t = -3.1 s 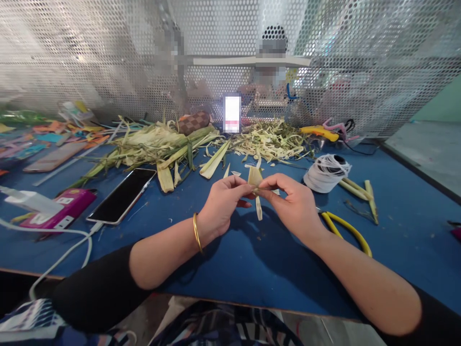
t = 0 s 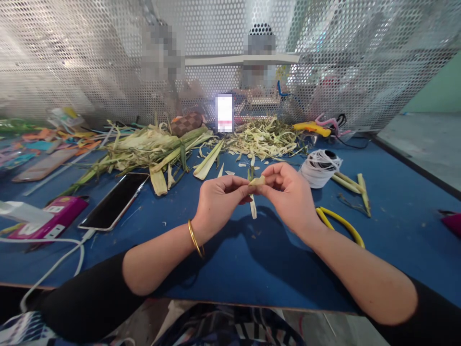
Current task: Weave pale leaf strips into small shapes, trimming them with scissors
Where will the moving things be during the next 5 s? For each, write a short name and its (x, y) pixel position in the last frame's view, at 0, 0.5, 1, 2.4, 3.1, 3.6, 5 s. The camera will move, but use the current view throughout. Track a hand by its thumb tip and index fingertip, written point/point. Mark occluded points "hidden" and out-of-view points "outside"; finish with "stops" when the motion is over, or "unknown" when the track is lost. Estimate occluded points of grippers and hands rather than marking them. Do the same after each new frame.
left hand: (256, 186)/(254, 188) (246, 180)/(243, 186) (252, 184)/(248, 186) (253, 183)/(249, 187) (253, 186)/(254, 191) (251, 181)/(246, 189) (254, 185)/(250, 189)
right hand: (251, 183)/(264, 178) (255, 188)/(252, 185) (255, 185)/(256, 188) (254, 185)/(255, 189) (255, 184)/(263, 180) (253, 186)/(254, 177) (256, 184)/(258, 180)

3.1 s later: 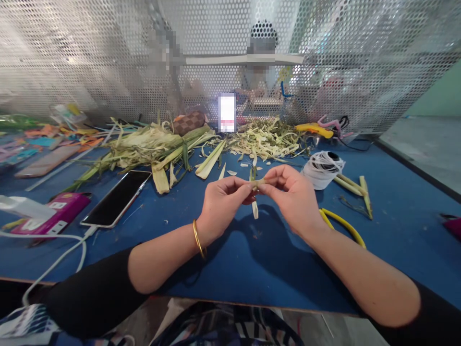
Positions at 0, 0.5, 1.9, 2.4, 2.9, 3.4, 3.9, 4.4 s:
small folded pale leaf piece: (256, 184) (256, 183) (257, 188) (255, 187) (258, 173) (258, 154) (254, 143) (258, 149)
scissors with red and yellow handles: (333, 223) (333, 223) (333, 223) (333, 223) (319, 221) (314, 212) (302, 170) (289, 178)
left hand: (256, 186)/(256, 190) (254, 181)/(249, 189) (257, 185)/(253, 188) (263, 190)/(257, 192) (257, 173)/(254, 177) (259, 146)/(259, 150) (252, 137)/(253, 139) (258, 145)/(258, 147)
right hand: (258, 184)/(266, 180) (256, 186)/(257, 177) (259, 184)/(261, 180) (257, 186)/(260, 184) (305, 207)/(306, 202) (330, 227)/(313, 200) (287, 178)/(286, 169) (273, 178)/(273, 173)

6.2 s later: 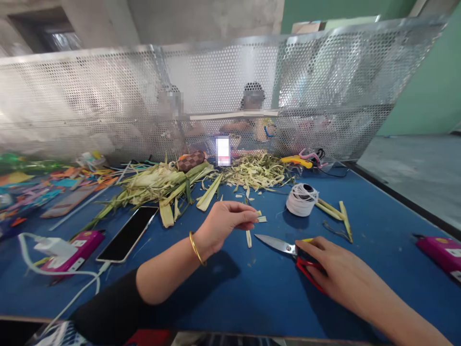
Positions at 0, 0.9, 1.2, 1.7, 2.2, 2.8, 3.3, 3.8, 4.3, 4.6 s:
cross-shaped woven leaf strips: (249, 225) (249, 225) (249, 225) (247, 222) (250, 221) (263, 231) (262, 234) (259, 231) (260, 235) (261, 236)
small folded pale leaf piece: (258, 214) (256, 228) (259, 225) (259, 231) (268, 222) (266, 224) (263, 227) (273, 218) (260, 236) (260, 237)
scissors with red and yellow handles: (297, 253) (314, 256) stops
left hand: (258, 215)/(257, 215) (257, 228)/(258, 229) (250, 217)/(250, 222) (248, 217)/(245, 222) (250, 222)/(250, 221) (256, 225)/(259, 229) (270, 236)/(268, 235) (261, 229)/(262, 227) (261, 231)/(264, 239) (260, 234)/(265, 242)
right hand: (311, 261)/(295, 249) (256, 226)/(260, 230) (261, 226)/(266, 228) (261, 229)/(264, 231) (269, 221)/(275, 223) (267, 222)/(271, 224) (263, 226)/(267, 228) (276, 217)/(279, 218) (261, 231)/(266, 236) (261, 231)/(266, 236)

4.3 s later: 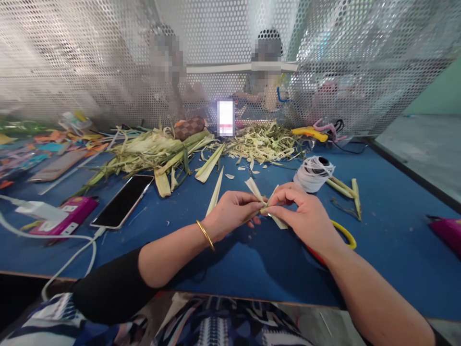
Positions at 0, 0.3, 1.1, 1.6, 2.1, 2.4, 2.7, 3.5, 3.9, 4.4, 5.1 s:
cross-shaped woven leaf strips: (264, 209) (265, 210) (260, 204) (263, 214) (265, 224) (266, 215) (273, 203) (265, 206) (267, 206) (260, 205) (261, 212)
left hand: (266, 205)/(268, 213) (263, 207)/(269, 216) (262, 203)/(264, 208) (265, 215)/(266, 221) (270, 229)/(267, 233) (269, 211)/(264, 223) (269, 199)/(271, 199) (273, 206)/(262, 202) (272, 205)/(264, 204) (268, 204)/(262, 202) (273, 212)/(263, 209)
right hand: (266, 205)/(271, 210) (265, 204)/(270, 210) (279, 200)/(271, 199) (268, 207)/(268, 213) (263, 217)/(262, 213) (266, 206)/(269, 212) (276, 193)/(278, 201) (270, 198)/(271, 202) (269, 197)/(272, 204) (272, 202)/(261, 185) (267, 209)/(264, 214)

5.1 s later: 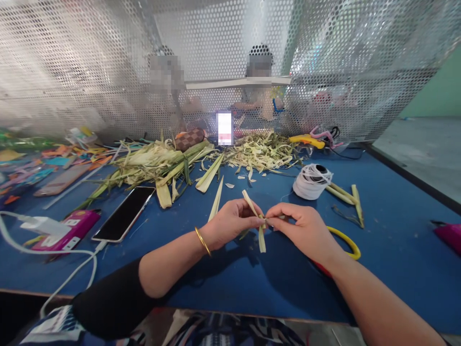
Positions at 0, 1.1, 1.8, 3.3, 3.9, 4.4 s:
cross-shaped woven leaf strips: (261, 222) (261, 218) (259, 218) (256, 213) (255, 217) (256, 217)
left hand: (272, 223)/(263, 219) (269, 216)/(266, 218) (268, 215)/(265, 218) (258, 219)/(262, 220) (269, 221)/(264, 220) (267, 217)/(264, 222)

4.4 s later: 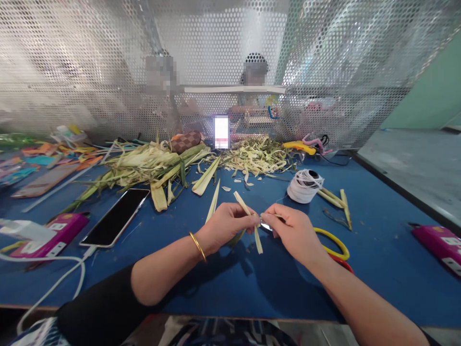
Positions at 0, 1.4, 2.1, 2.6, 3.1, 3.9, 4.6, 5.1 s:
cross-shaped woven leaf strips: (254, 220) (252, 210) (227, 205) stops
scissors with red and yellow handles: (323, 246) (323, 246) (300, 242) (308, 240) (304, 229) (284, 229) stops
spool of white thread: (305, 186) (305, 186) (305, 186) (305, 186) (305, 186) (305, 186) (301, 185) (310, 177)
left hand: (265, 220)/(261, 225) (256, 206)/(261, 208) (229, 204)/(230, 202) (230, 205)/(231, 204) stops
right hand: (262, 214)/(265, 227) (266, 220)/(263, 222) (319, 252)/(301, 230) (329, 255)/(312, 231) (301, 234)/(293, 225) (288, 235)/(284, 222) (297, 185)/(300, 173) (283, 190)/(283, 195)

